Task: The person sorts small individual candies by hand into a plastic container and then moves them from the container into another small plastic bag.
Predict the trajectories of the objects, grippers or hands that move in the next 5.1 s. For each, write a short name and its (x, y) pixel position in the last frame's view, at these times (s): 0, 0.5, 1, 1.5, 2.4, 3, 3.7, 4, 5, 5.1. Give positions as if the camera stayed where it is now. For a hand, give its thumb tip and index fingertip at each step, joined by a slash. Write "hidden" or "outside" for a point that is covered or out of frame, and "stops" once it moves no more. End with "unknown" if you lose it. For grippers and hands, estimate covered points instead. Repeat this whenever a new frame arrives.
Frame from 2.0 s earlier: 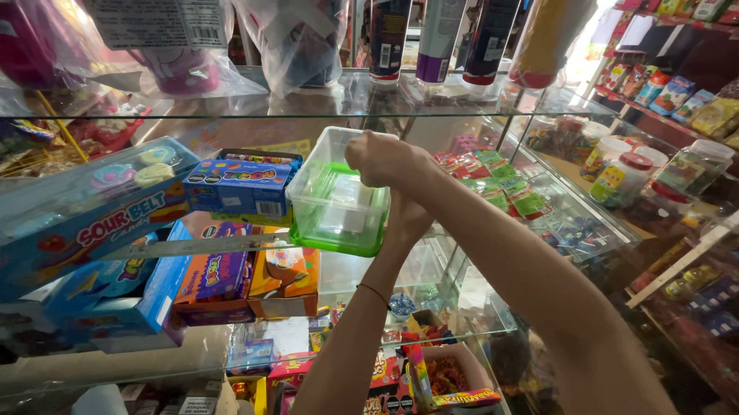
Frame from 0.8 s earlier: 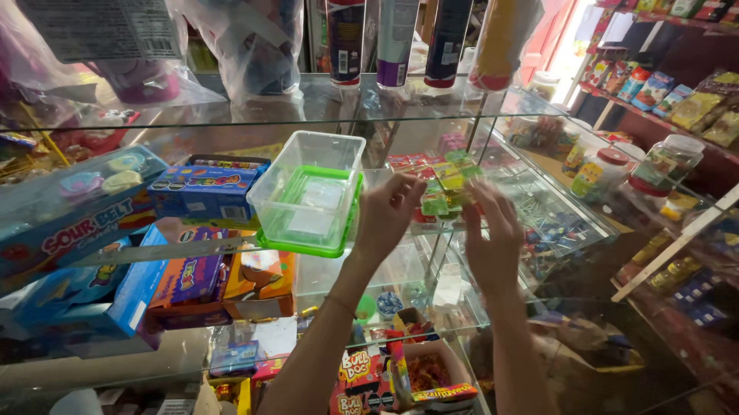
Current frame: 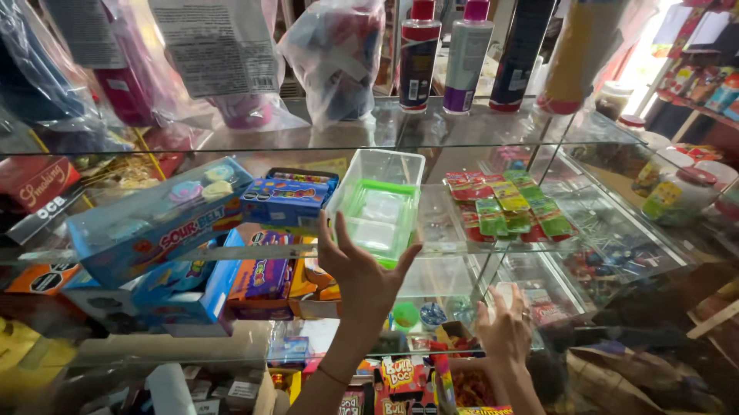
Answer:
clear plastic container: (376, 202) (393, 197) (382, 202) (339, 230) (414, 206) stops
green plastic lid: (380, 224) (402, 223) (408, 234) (407, 245) (451, 304) stops
small white wipe: (501, 295) (492, 302) (489, 316) (479, 330) (462, 353) (426, 177) (383, 219) (410, 187) (401, 262) (428, 241)
left hand: (420, 245)/(336, 215) (397, 263)/(368, 230) (386, 272)/(338, 228) (345, 311)/(282, 287) (391, 278)/(352, 221) (388, 273)/(347, 203) stops
right hand: (481, 306)/(490, 289) (500, 318)/(486, 297) (497, 321)/(487, 310) (407, 287)/(391, 282) (473, 353)/(459, 348) (430, 204)/(423, 174) (395, 229)/(380, 211) (417, 210)/(403, 185) (413, 246)/(397, 257) (437, 229)/(424, 236)

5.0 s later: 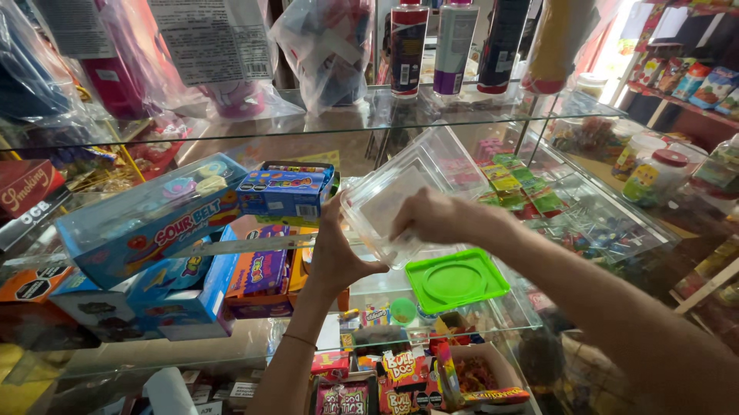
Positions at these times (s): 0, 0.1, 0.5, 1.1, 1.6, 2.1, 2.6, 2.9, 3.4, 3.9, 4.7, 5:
small white wipe: (401, 246) (425, 224) (404, 245) (392, 253) (360, 204) (422, 159) (425, 159) (424, 156) (418, 140) (431, 156) (426, 206) (425, 228)
right hand: (411, 230)/(395, 242) (433, 214)/(419, 222) (407, 244)/(398, 249) (401, 249)/(397, 259) (369, 209)/(362, 181) (431, 168)/(434, 131) (404, 156)/(417, 144) (401, 156)/(397, 155) (436, 159)/(425, 166) (444, 182)/(437, 175) (461, 190)/(456, 194) (438, 226)/(427, 219)

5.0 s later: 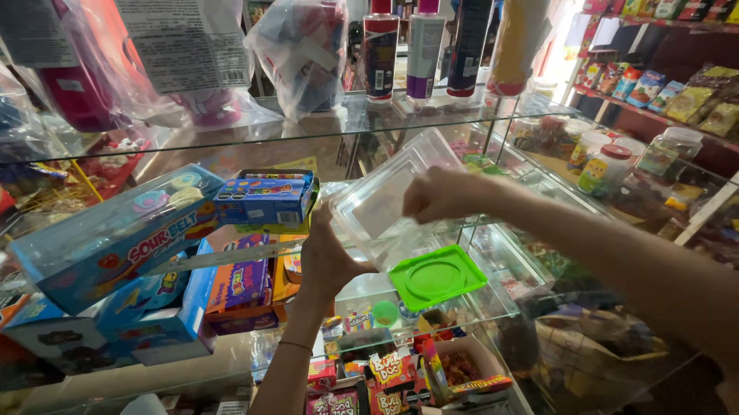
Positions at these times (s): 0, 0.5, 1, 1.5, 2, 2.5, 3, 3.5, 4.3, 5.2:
clear plastic container: (396, 197) (398, 197) (394, 199) (377, 189) (374, 186) (374, 192) (374, 192) (374, 192) (371, 200) (361, 304)
small white wipe: (406, 227) (387, 248) (493, 169) (501, 287) (492, 265) stops
green candy packet: (461, 197) (461, 197) (461, 197) (461, 197) (461, 197) (461, 197) (459, 191) (461, 205) (382, 154) (396, 281)
left hand: (381, 263)/(329, 200) (384, 263)/(329, 201) (380, 266)/(325, 202) (391, 246)/(322, 194) (387, 244)/(312, 199) (394, 258)/(340, 236) (470, 210)/(471, 192) (464, 244)/(478, 236) (399, 219)/(374, 193) (417, 377)/(378, 375)
right hand: (419, 225)/(407, 219) (404, 249)/(392, 247) (506, 191)/(496, 193) (499, 294)/(490, 294) (481, 288)/(478, 286) (475, 292)/(476, 287) (477, 291)/(476, 287) (494, 258)/(490, 258) (392, 163)/(386, 155) (436, 247)/(436, 241)

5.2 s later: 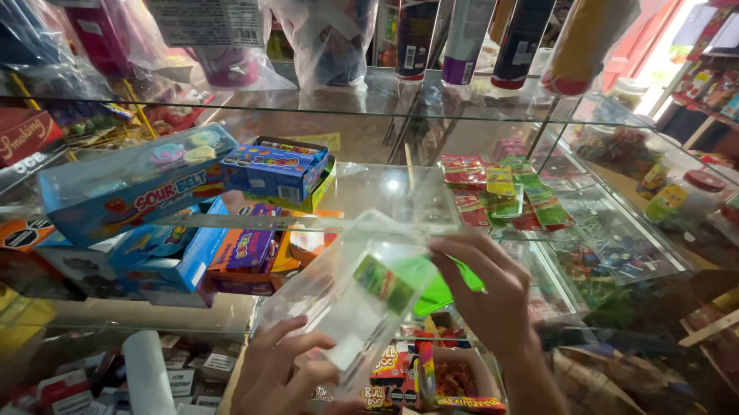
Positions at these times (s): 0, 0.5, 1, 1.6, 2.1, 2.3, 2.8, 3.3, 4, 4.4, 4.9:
clear plastic container: (344, 297) (369, 320) (379, 288) (377, 298) stops
green plastic lid: (436, 282) (446, 268) (451, 267) (444, 270) stops
green candy packet: (383, 282) (385, 309) (399, 284) stops
red candy packet: (454, 171) (454, 171) (454, 171) (451, 169) (432, 156) (417, 170) (407, 167) (389, 161) (399, 179) stops
left hand: (370, 394)/(330, 381) (378, 385)/(367, 374) (401, 311)/(404, 299) (470, 166)/(433, 165) (430, 167)/(422, 172) (415, 181)/(403, 185) (403, 185)/(396, 185) (409, 182)/(398, 172) (395, 183)/(402, 176) (392, 182)/(386, 165) (388, 185)/(396, 173)
right hand: (429, 256)/(429, 249) (434, 312)/(433, 296) (438, 306)/(442, 289) (439, 304)/(441, 290) (453, 293)/(448, 285) (441, 231)/(444, 222) (402, 181)/(405, 164) (402, 179)/(397, 162) (406, 180)/(409, 160) (410, 183)/(412, 169) (410, 179)/(416, 164)

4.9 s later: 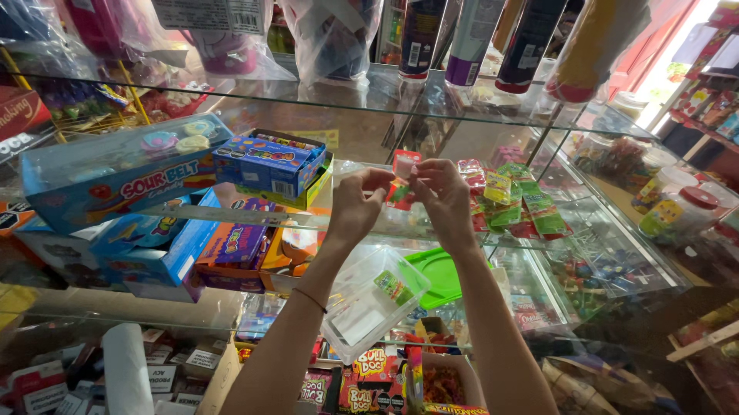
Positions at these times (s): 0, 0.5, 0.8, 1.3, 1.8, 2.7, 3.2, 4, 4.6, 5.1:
red candy packet: (403, 179) (394, 177) (398, 183) (389, 250) (383, 299) (393, 296) (381, 293) stops
red candy packet: (471, 174) (471, 174) (471, 174) (471, 174) (471, 174) (471, 174) (481, 174) (455, 195) (405, 171) (410, 174)
left hand: (388, 186)/(397, 174) (411, 188)/(406, 177) (414, 196)/(399, 163) (401, 229)/(391, 215) (370, 283)/(380, 283) (390, 301)/(391, 290) (493, 215)/(472, 191) (469, 206)/(460, 168) (416, 173)/(397, 148) (405, 182)/(401, 162)
right hand: (411, 180)/(418, 165) (408, 181)/(415, 166) (405, 185)/(412, 173) (416, 176)/(414, 168) (411, 178)/(410, 168) (410, 182)/(407, 179) (395, 208)/(396, 203) (379, 215)/(392, 208) (410, 172)/(414, 163) (409, 180)/(403, 161)

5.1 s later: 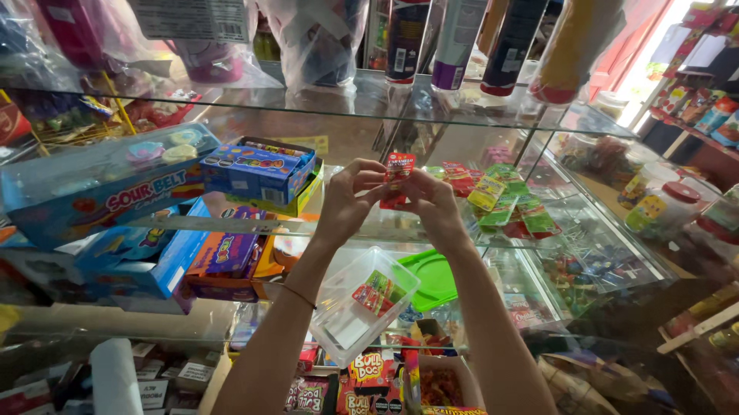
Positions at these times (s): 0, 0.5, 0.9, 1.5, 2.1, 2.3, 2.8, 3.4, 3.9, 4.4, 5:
red candy packet: (397, 180) (392, 178) (389, 183) (388, 189) (393, 192) (402, 195) (396, 203) (363, 314) (364, 317) (366, 309) (366, 309)
left hand: (392, 188)/(387, 168) (390, 183)/(387, 173) (393, 184)/(402, 176) (381, 182)/(390, 170) (382, 175)/(391, 158) (394, 187)/(400, 168) (379, 193)/(381, 186) (355, 297)/(350, 294) (352, 337)/(367, 310) (437, 275)/(442, 274) (457, 206)/(466, 174)
right hand: (396, 185)/(389, 167) (394, 186)/(395, 166) (390, 191)/(400, 174) (399, 188)/(399, 171) (402, 193)/(404, 170) (398, 198)/(400, 179) (410, 183)/(408, 170) (404, 187)/(403, 171) (401, 189)/(400, 174) (406, 202)/(400, 188) (403, 209)/(404, 198)

